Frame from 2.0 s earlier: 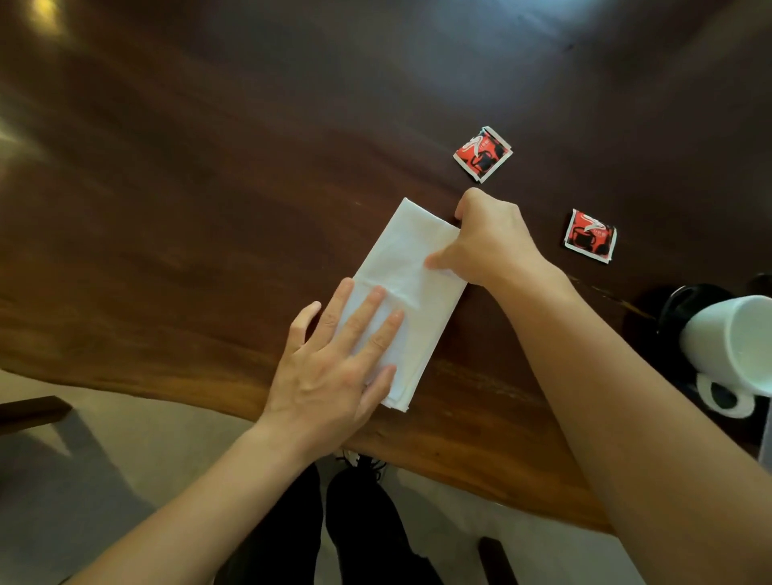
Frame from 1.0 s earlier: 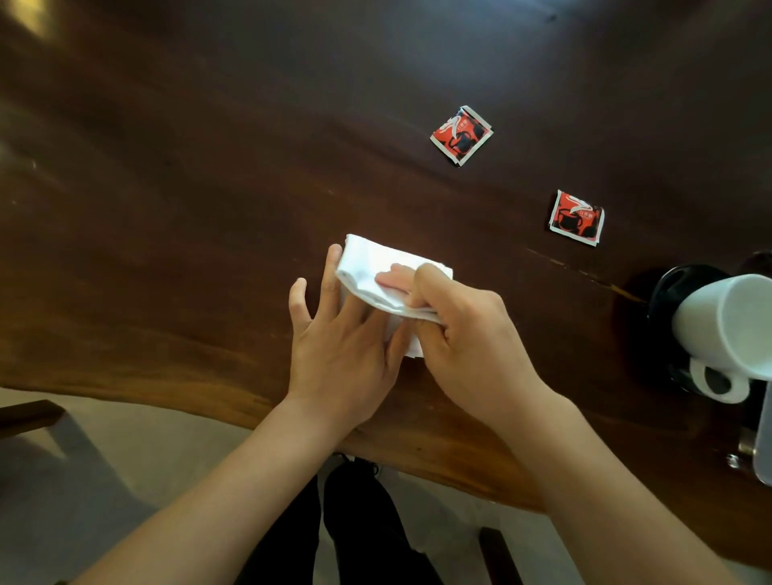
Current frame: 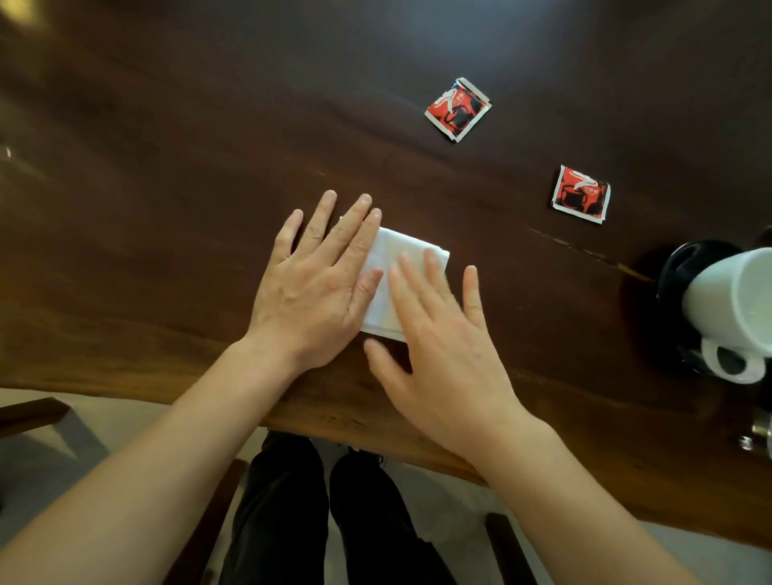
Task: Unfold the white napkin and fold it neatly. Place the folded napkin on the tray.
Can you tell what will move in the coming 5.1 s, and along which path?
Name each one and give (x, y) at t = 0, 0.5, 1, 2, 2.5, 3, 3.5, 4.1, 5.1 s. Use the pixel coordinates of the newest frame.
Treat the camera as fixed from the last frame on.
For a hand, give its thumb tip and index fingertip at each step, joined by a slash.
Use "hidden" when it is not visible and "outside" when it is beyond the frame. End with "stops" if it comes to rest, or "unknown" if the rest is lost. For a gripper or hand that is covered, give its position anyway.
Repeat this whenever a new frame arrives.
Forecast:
white cloth napkin: (386, 277) (383, 272) (380, 280) (380, 299) (361, 311) (408, 308) (572, 416) outside outside
left hand: (375, 264)/(369, 213) (369, 282)/(367, 209) (343, 265)/(345, 202) (301, 241)/(302, 208) (292, 187)/(315, 259) (483, 87)/(408, 262) unknown
right hand: (368, 331)/(393, 249) (334, 263)/(386, 206) (380, 279)/(420, 217) (382, 260)/(402, 251) (384, 286)/(384, 283) (460, 335)/(486, 258) outside/(712, 326) outside outside

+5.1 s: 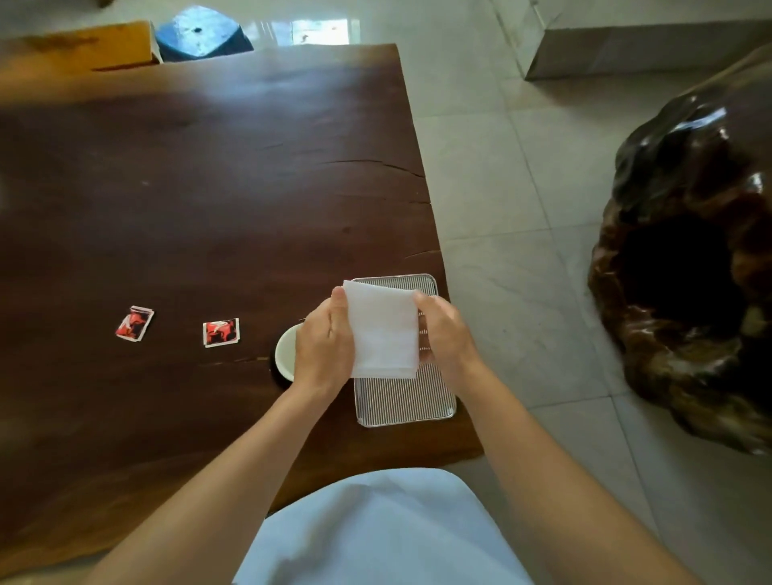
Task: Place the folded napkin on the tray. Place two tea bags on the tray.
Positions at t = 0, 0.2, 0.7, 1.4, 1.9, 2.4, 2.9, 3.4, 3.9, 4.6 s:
white cloth napkin: (382, 330) (393, 317) (399, 305) stops
left hand: (336, 286)/(355, 323) (371, 265)/(364, 312) (368, 277)/(375, 295) (389, 304)/(369, 271) (395, 313)/(379, 281) (384, 313)/(378, 278) (299, 307)/(297, 300) (146, 338)/(148, 337) (117, 334)/(119, 336) (146, 324)/(129, 323)
right hand: (414, 292)/(405, 314) (423, 274)/(417, 306) (412, 268)/(423, 289) (407, 296)/(420, 274) (399, 318)/(407, 276) (416, 317)/(411, 286) (343, 305)/(342, 300) (213, 323)/(213, 321) (204, 330)/(207, 323) (223, 332)/(227, 318)

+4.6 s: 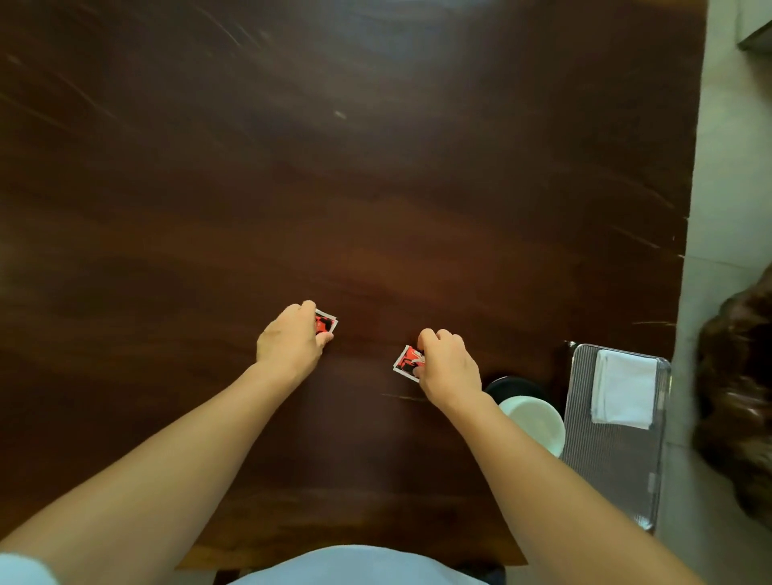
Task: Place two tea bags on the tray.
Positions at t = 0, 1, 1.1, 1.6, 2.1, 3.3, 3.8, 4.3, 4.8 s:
red and black tea bag: (318, 326) (447, 448) (474, 466) (567, 515) hidden (628, 529) hidden hidden hidden
red and black tea bag: (411, 363) (493, 450) (504, 463) (588, 517) (674, 523) (696, 539) (651, 544) (676, 563) (676, 535)
left hand: (330, 328)/(312, 322) (457, 479)/(469, 457) (491, 490)/(509, 478) (627, 558)/(608, 510) outside/(696, 544) (693, 564)/(669, 538) outside/(679, 543) outside/(707, 573) (699, 572)/(685, 548)
right hand: (417, 363)/(423, 346) (505, 470)/(500, 459) (519, 490)/(517, 476) (619, 549)/(625, 516) (692, 575)/(678, 538) (752, 569)/(743, 555) (728, 574)/outside outside/(703, 568) (718, 567)/(717, 549)

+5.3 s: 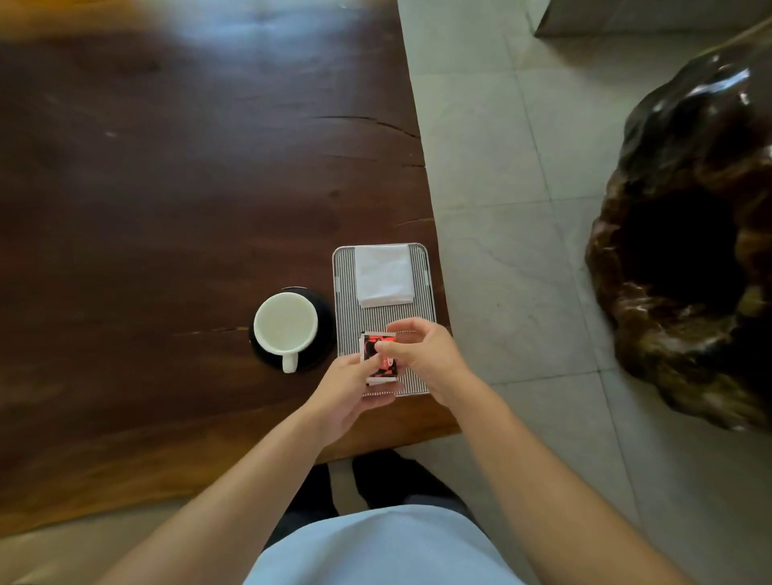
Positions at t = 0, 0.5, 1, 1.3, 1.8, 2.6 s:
red and black tea bag: (380, 357) (408, 342) (412, 342) (410, 342) stops
left hand: (386, 354)/(399, 360) (364, 343)/(372, 342) (370, 350)/(363, 334) (365, 361)/(358, 331) (364, 351)/(359, 323) (365, 352)/(360, 322)
right hand: (377, 344)/(386, 329) (405, 330)/(409, 328) (415, 336)/(418, 332) (415, 345)/(416, 327) (406, 352)/(402, 330) (411, 353)/(403, 334)

